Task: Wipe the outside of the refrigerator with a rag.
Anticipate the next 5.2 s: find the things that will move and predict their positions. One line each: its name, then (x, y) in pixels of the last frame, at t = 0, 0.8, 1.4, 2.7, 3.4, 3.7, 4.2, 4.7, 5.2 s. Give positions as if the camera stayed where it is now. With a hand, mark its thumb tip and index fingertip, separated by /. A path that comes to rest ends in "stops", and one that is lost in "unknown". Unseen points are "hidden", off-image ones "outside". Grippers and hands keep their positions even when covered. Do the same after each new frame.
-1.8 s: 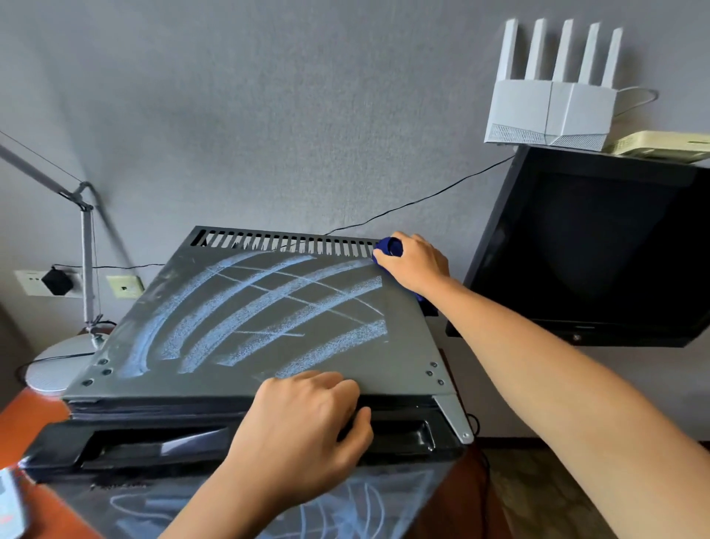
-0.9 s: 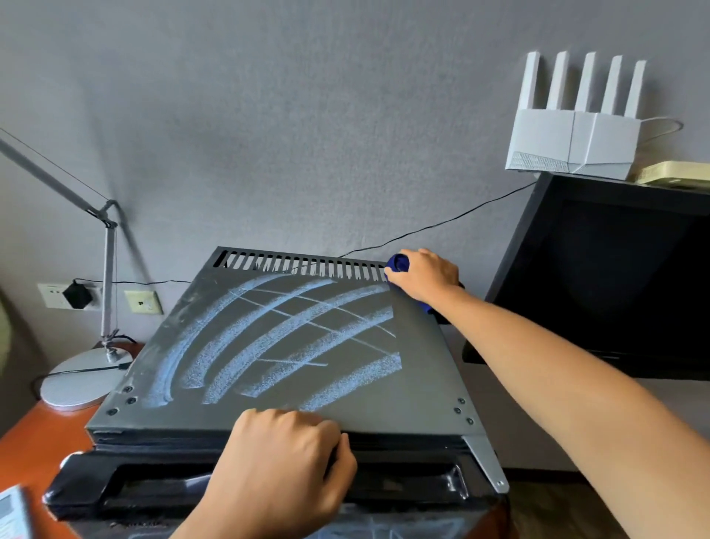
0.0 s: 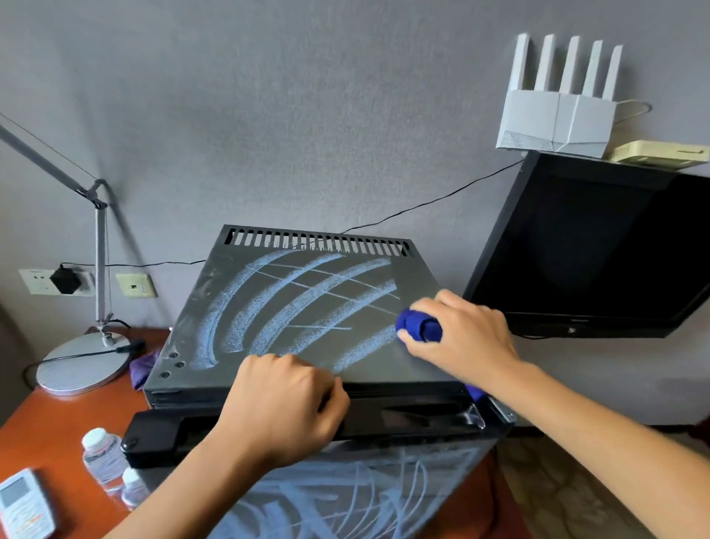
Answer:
blue rag: (420, 327) (411, 303) (391, 267) (379, 243) (399, 373) (369, 296) (368, 246) (375, 354) (351, 228)
left hand: (327, 388)/(288, 405) (318, 400)/(286, 413) (305, 395)/(271, 415) (306, 397)/(274, 414) (292, 386)/(249, 413) (278, 384)/(237, 412) (278, 383)/(236, 410) (279, 384)/(236, 413) (279, 383)/(243, 406)
right hand: (401, 333)/(414, 316) (395, 315)/(405, 297) (373, 271)/(383, 258) (361, 244)/(373, 234) (378, 395)/(385, 363) (349, 305)/(360, 286) (355, 257)/(363, 246) (343, 370)/(367, 350) (334, 231)/(351, 217)

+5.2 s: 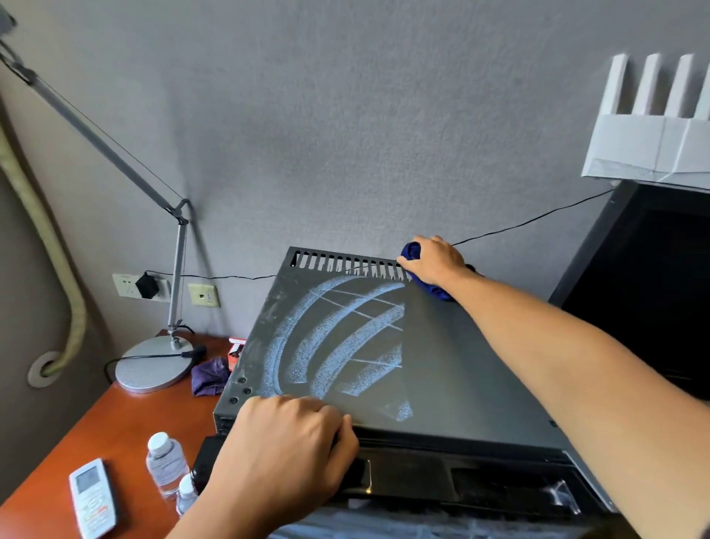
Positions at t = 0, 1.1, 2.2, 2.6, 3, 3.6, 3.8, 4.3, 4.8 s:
blue rag: (414, 256) (409, 276) (395, 344) (396, 250) (388, 321) (381, 285) (383, 248) (370, 343) (361, 307)
left hand: (343, 424)/(308, 447) (318, 417)/(276, 445) (318, 419)/(281, 447) (319, 412)/(283, 437) (314, 424)/(269, 444) (293, 415)/(246, 440) (292, 412)/(247, 434) (285, 412)/(242, 440) (287, 411)/(248, 440)
right hand: (397, 258)/(414, 245) (389, 281)/(406, 270) (366, 350)/(386, 334) (378, 252)/(394, 241) (361, 329)/(382, 318) (358, 292)/(375, 284) (365, 252)/(380, 241) (339, 355)/(361, 337) (336, 316)/(354, 301)

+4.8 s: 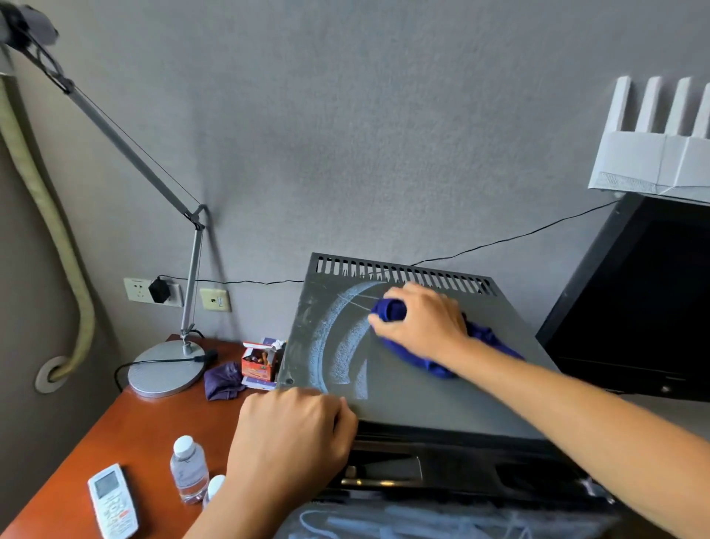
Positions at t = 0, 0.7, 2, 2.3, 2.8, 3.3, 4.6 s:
blue rag: (392, 311) (386, 314) (366, 323) (351, 402) (362, 250) (283, 390) (595, 372)
left hand: (336, 410)/(302, 438) (333, 390)/(291, 419) (335, 419)/(291, 433) (324, 438)/(282, 449) (321, 440)/(287, 442) (263, 413)/(237, 465) (335, 389)/(333, 359)
right hand: (369, 320)/(384, 305) (364, 324)/(380, 312) (341, 333)/(355, 316) (323, 417)/(336, 389) (347, 252)/(361, 241) (252, 409)/(264, 377) (571, 345)/(584, 343)

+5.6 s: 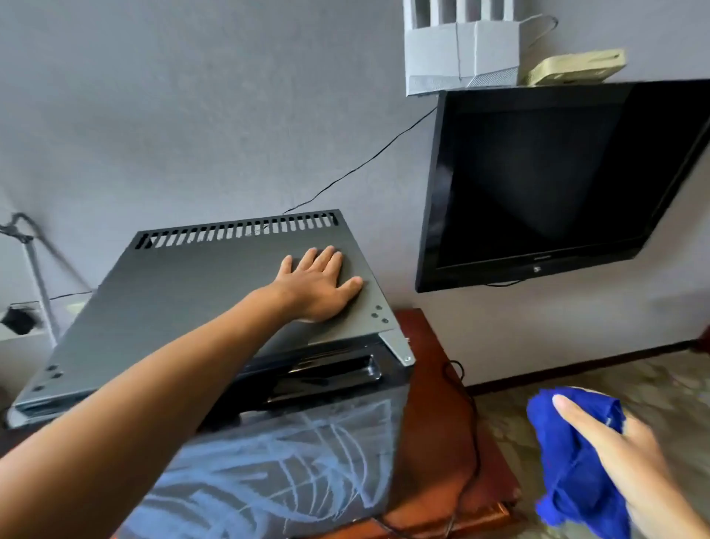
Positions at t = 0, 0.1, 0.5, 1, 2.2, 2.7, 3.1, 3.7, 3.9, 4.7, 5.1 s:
blue rag: (577, 461) (547, 426) (454, 347) (409, 331) (425, 346) (401, 497) (404, 374) (387, 421) (387, 420) (377, 369) (381, 378)
left hand: (361, 276)/(340, 250) (378, 270)/(354, 245) (373, 250)/(354, 230) (357, 240)/(348, 223) (366, 243)/(352, 224) (370, 247)/(356, 229) (404, 323)/(397, 295) (403, 314)/(401, 279) (403, 313)/(401, 282) (409, 318)/(404, 312) (409, 319)/(402, 321)
right hand: (555, 401)/(565, 404) (529, 377)/(535, 385) (446, 318)/(437, 301) (390, 343)/(393, 301) (416, 332)/(400, 333) (383, 437)/(386, 453) (395, 360)/(389, 375) (386, 411)/(384, 435) (378, 409)/(388, 427) (374, 365)/(368, 389) (375, 374)/(373, 392)

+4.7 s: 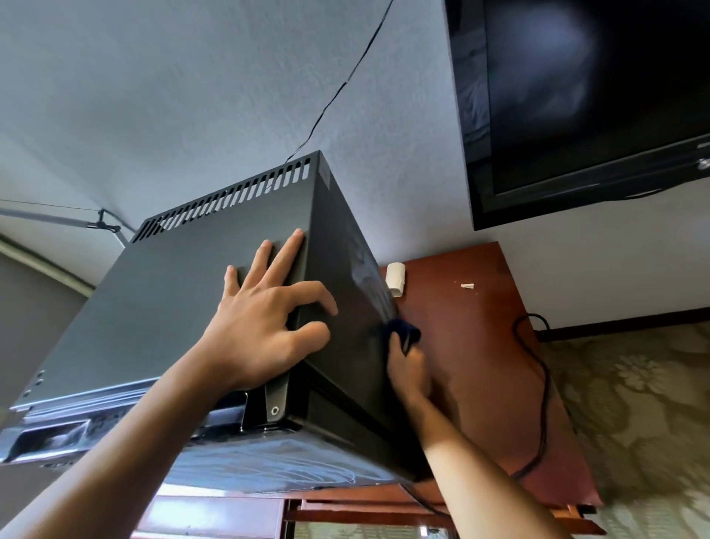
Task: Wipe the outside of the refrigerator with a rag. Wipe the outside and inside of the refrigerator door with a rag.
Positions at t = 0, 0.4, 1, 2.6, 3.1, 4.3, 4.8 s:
blue rag: (402, 336) (409, 345) (373, 251) hidden (375, 312) outside outside
black mini fridge door: (255, 458) (255, 458) (255, 458) (255, 458) (255, 458) (186, 508) outside
left hand: (317, 333)/(345, 308) (318, 334)/(337, 323) (318, 334)/(349, 292) (336, 272)/(344, 289) (337, 241)/(344, 208) (29, 454)/(52, 432) outside
right hand: (393, 333)/(395, 356) (399, 342)/(403, 359) (359, 254)/(361, 268) unknown

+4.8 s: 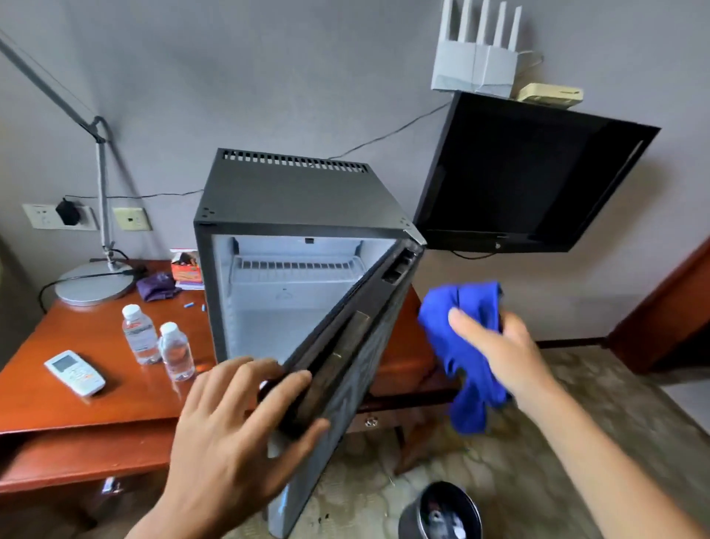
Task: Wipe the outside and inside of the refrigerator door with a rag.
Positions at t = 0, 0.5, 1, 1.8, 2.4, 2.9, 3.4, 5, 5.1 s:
blue rag: (464, 345) (420, 272) (428, 250) (424, 284) outside outside (459, 503) (427, 479) (413, 518)
black mini fridge door: (338, 383) (381, 388) (405, 388) (396, 430) (424, 416) (520, 413) (537, 407) (572, 423) (559, 421)
left hand: (315, 411)/(295, 373) (420, 478)/(373, 361) (472, 519)/(407, 373) (462, 510)/(406, 368) (423, 401)/(418, 328) (525, 408)/(507, 347) (535, 420)/(527, 349) (585, 414)/(545, 356) (567, 416)/(537, 359)
right hand: (444, 322)/(455, 322) (407, 282)/(432, 279) (412, 258)/(425, 256) (403, 289)/(418, 290) (527, 496)/(480, 484) (477, 499)/(456, 520) (460, 480)/(448, 499) (418, 475)/(409, 485) (406, 507)/(401, 518)

